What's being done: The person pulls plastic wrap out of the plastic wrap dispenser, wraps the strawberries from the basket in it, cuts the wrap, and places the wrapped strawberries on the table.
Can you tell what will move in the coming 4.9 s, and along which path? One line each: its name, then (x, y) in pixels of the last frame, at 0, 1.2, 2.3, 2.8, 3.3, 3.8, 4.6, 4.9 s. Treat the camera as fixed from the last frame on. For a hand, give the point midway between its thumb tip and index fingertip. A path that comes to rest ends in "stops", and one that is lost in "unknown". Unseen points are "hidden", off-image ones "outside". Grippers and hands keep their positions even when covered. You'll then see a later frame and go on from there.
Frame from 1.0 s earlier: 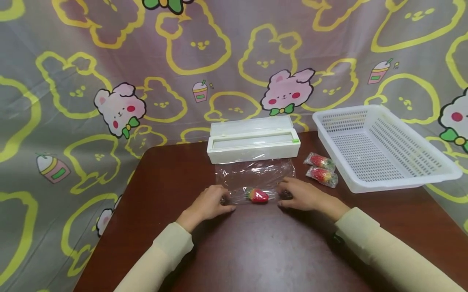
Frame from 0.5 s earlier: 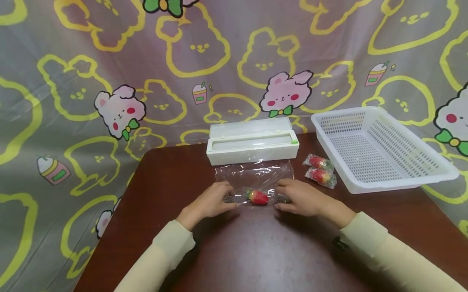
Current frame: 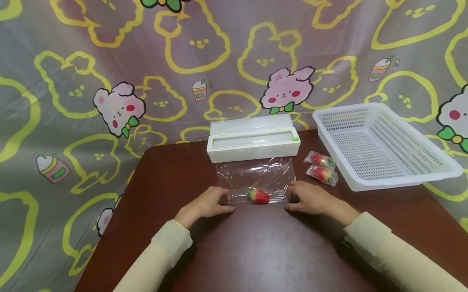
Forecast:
red strawberry: (258, 195) (258, 195) (258, 195) (259, 193) (260, 189) (261, 184) (261, 177) (261, 177)
clear plastic wrap sheet: (256, 182) (257, 180) (257, 181) (257, 180) (257, 177) (258, 176) stops
left hand: (232, 207) (239, 198) (222, 200) (222, 199) (222, 193) (222, 184) (222, 176) (226, 171)
right hand: (288, 205) (276, 197) (298, 197) (297, 195) (298, 191) (296, 182) (292, 171) (285, 168)

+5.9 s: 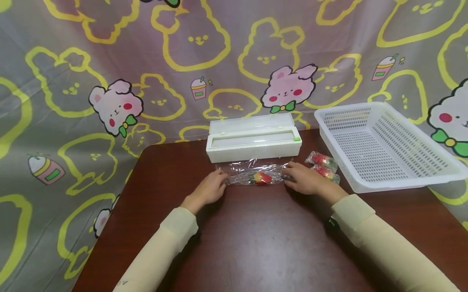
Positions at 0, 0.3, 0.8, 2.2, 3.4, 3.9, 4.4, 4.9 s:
left hand: (227, 181) (234, 181) (234, 185) (218, 184) (237, 183) (225, 185) (228, 186) (223, 182)

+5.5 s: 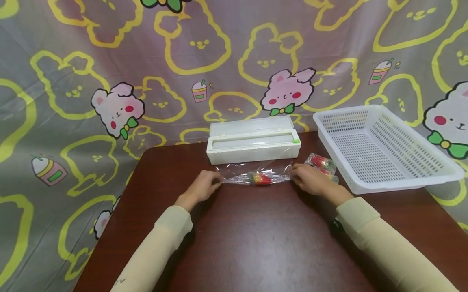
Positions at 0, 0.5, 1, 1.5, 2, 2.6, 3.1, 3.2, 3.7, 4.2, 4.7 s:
green slide cutter of the dispenser: (296, 141) (296, 141) (296, 141) (296, 141) (296, 141) hidden hidden hidden hidden (210, 151) (211, 151)
left hand: (221, 183) (222, 189) (239, 173) (265, 157) (293, 142) (294, 142) (293, 143) (290, 144) (231, 148) (214, 152) (214, 153)
right hand: (294, 180) (293, 184) (296, 146) (291, 144) (294, 147) stops

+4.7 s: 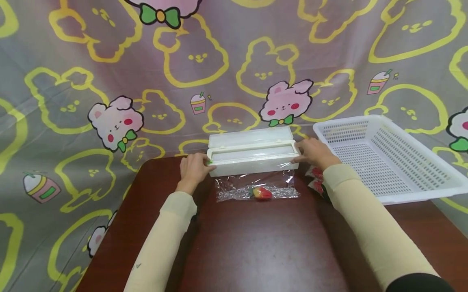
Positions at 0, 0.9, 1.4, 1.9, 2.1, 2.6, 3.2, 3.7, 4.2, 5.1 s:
red strawberry: (262, 194) (260, 193) (260, 196) (263, 204) (264, 207) (268, 225) (269, 226) (268, 214) stops
clear plastic wrap sheet: (256, 187) (249, 191) (250, 191) (254, 198) (254, 199) (258, 215) (261, 217) (260, 213) stops
left hand: (213, 164) (222, 199) (220, 201) (219, 210) (219, 215) (220, 231) (219, 230) (221, 214) (221, 205) (229, 218)
right hand: (296, 160) (294, 195) (296, 196) (299, 204) (300, 207) (308, 227) (309, 229) (308, 213) (301, 201) (292, 216)

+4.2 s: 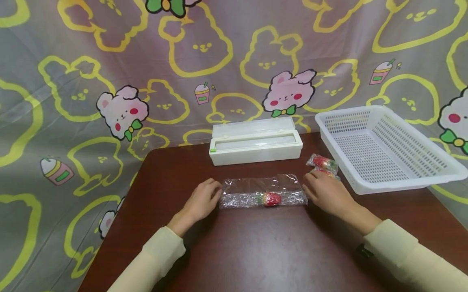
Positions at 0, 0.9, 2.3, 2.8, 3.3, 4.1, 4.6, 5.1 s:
red strawberry: (271, 200) (271, 200) (271, 200) (268, 198) (267, 199) (265, 188) stops
left hand: (225, 192) (233, 205) (228, 210) (229, 204) (222, 200) (224, 188) (231, 193) (223, 195)
right hand: (302, 189) (293, 203) (307, 206) (301, 202) (302, 199) (296, 179) (282, 189) (289, 188)

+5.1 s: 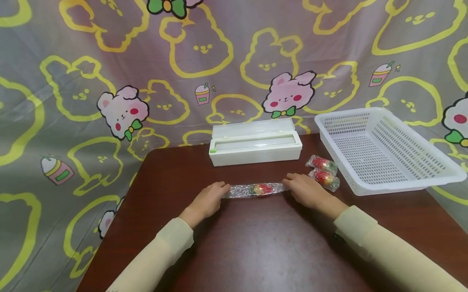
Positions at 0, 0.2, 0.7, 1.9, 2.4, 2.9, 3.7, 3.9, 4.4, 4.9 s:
clear plastic wrap sheet: (256, 191) (255, 190) (258, 191) (253, 191) (255, 191) (259, 182) (257, 180) (259, 182) stops
left hand: (222, 195) (217, 196) (244, 200) (245, 188) (249, 192) (258, 183) (258, 177) (258, 179) (254, 182) (253, 183)
right hand: (289, 189) (292, 190) (279, 195) (263, 191) (261, 193) (264, 185) (261, 184) (263, 185) (268, 187) (270, 180)

